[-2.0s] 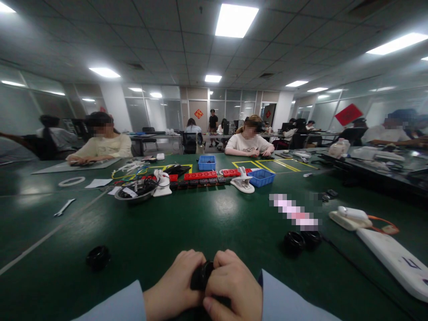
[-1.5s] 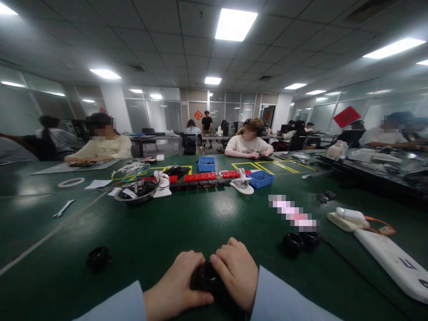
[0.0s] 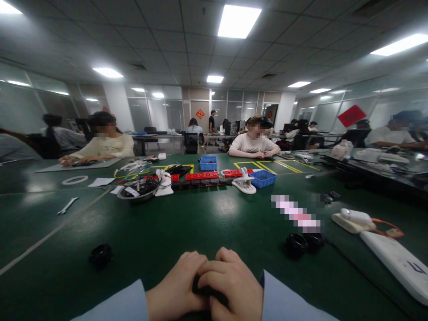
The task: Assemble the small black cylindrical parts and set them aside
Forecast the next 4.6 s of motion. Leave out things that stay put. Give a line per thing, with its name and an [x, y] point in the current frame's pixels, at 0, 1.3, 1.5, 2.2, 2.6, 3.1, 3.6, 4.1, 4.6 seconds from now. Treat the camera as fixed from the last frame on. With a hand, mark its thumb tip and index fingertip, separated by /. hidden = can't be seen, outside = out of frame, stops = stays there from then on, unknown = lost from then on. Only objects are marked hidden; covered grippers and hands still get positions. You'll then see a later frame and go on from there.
black outer ring: [209, 288] [210, 272] [212, 275] [208, 287] [207, 273] [209, 275] [211, 273] [210, 274] [209, 285]
right hand: [215, 303]/[201, 298] [205, 284]/[210, 256] [204, 291]/[209, 271] [208, 303]/[196, 287] [199, 320]/[203, 316] [213, 261]/[222, 288] [206, 281]/[208, 259] [207, 287]/[204, 270] [207, 307]/[195, 283]

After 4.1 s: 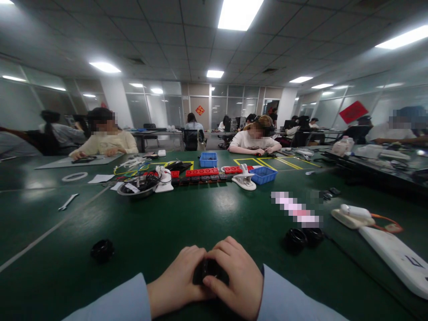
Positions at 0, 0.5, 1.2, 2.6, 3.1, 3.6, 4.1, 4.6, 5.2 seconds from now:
black outer ring: [211, 268] [210, 279] [207, 268] [211, 271] [209, 279] [206, 283] [207, 276] [208, 269] [210, 271]
right hand: [207, 281]/[204, 264] [207, 299]/[195, 277] [201, 310]/[214, 306] [208, 286]/[206, 266] [217, 296]/[199, 279] [214, 301]/[200, 292] [209, 290]/[198, 294] [203, 313]/[223, 313] [209, 258]/[216, 259]

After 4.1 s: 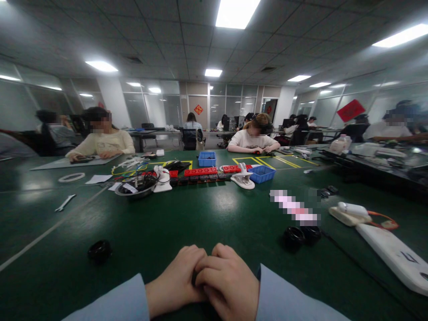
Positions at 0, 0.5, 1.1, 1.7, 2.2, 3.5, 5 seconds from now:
left hand: [210, 291]/[203, 277] [211, 292]/[203, 274] [212, 297]/[204, 272] [215, 294]/[208, 271] [209, 292]/[206, 274] [212, 300]/[206, 272] [208, 291]/[203, 274]
right hand: [207, 289]/[197, 293] [202, 312]/[221, 312] [207, 258]/[215, 258] [202, 287]/[203, 263] [209, 286]/[199, 277] [211, 253]/[211, 244] [203, 307]/[216, 311]

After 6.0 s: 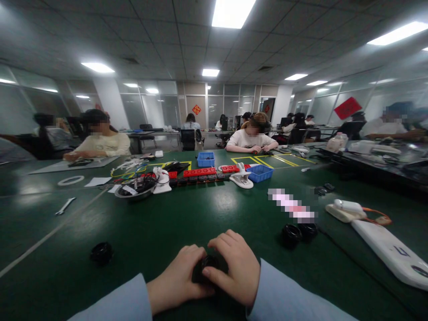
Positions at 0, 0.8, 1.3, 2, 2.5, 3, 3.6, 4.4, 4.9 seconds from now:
black outer ring: [209, 266] [203, 279] [209, 272] [211, 270] [210, 278] [202, 269] [208, 266] [213, 266] [211, 278]
right hand: [203, 272]/[208, 252] [212, 289]/[198, 288] [205, 283]/[205, 270] [196, 286]/[208, 259] [211, 287]/[200, 275] [205, 302]/[205, 302] [207, 274]/[222, 283] [204, 273]/[207, 260] [205, 288]/[197, 274]

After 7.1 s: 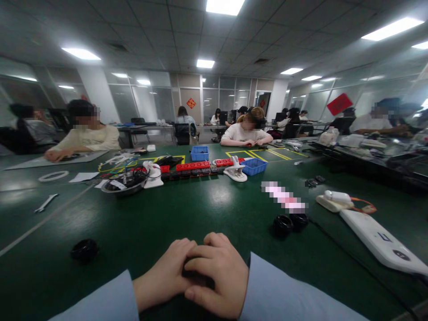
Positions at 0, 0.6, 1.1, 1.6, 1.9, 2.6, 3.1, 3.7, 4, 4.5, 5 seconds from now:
black outer ring: [198, 277] [195, 261] [199, 262] [202, 259] [202, 261] [201, 262] [209, 236] [214, 232] [214, 245] [212, 248] [211, 250]
black cylindrical barrel: [186, 270] [186, 267] [188, 267] [188, 266] [188, 266] [187, 267] [195, 264] [188, 246] [190, 247] [189, 247] [194, 257]
left hand: [201, 279]/[198, 266] [202, 278]/[195, 265] [203, 283]/[197, 262] [206, 281]/[197, 263] [207, 283]/[198, 263] [206, 282]/[199, 262] [202, 285]/[198, 263] [194, 255]/[193, 239] [197, 258]/[193, 225] [195, 255]/[197, 233] [192, 262]/[207, 245]
right hand: [183, 302]/[183, 274] [186, 303]/[203, 296] [199, 246]/[208, 254] [192, 278]/[199, 250] [191, 284]/[196, 252] [191, 283]/[194, 253] [207, 247]/[204, 226] [212, 242]/[213, 221] [214, 257]/[207, 234] [205, 266]/[204, 235] [202, 266]/[203, 238]

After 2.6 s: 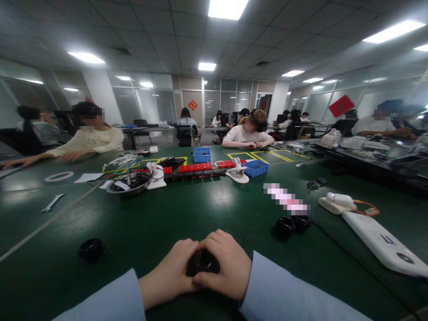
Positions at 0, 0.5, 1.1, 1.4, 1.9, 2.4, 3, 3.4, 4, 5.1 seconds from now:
black outer ring: [205, 262] [213, 236] [217, 233] [217, 246] [215, 249] [215, 250] [215, 251] [214, 250] [214, 252] [206, 261]
black cylindrical barrel: [191, 267] [199, 265] [192, 246] [193, 248] [193, 247] [198, 257] [197, 254] [195, 248] [197, 257] [192, 264]
left hand: [210, 282]/[203, 262] [205, 285]/[202, 263] [198, 256]/[196, 240] [200, 258]/[197, 226] [199, 256]/[200, 234] [196, 262]/[210, 246] [198, 261]/[206, 241] [198, 257]/[203, 237] [190, 263]/[209, 243] [203, 276]/[211, 248]
right hand: [195, 283]/[198, 253] [211, 247]/[209, 227] [216, 243]/[216, 221] [217, 257]/[210, 235] [208, 266]/[207, 236] [205, 267]/[207, 238] [205, 268]/[207, 241] [205, 269]/[207, 241] [206, 269]/[207, 241] [191, 278]/[188, 253]

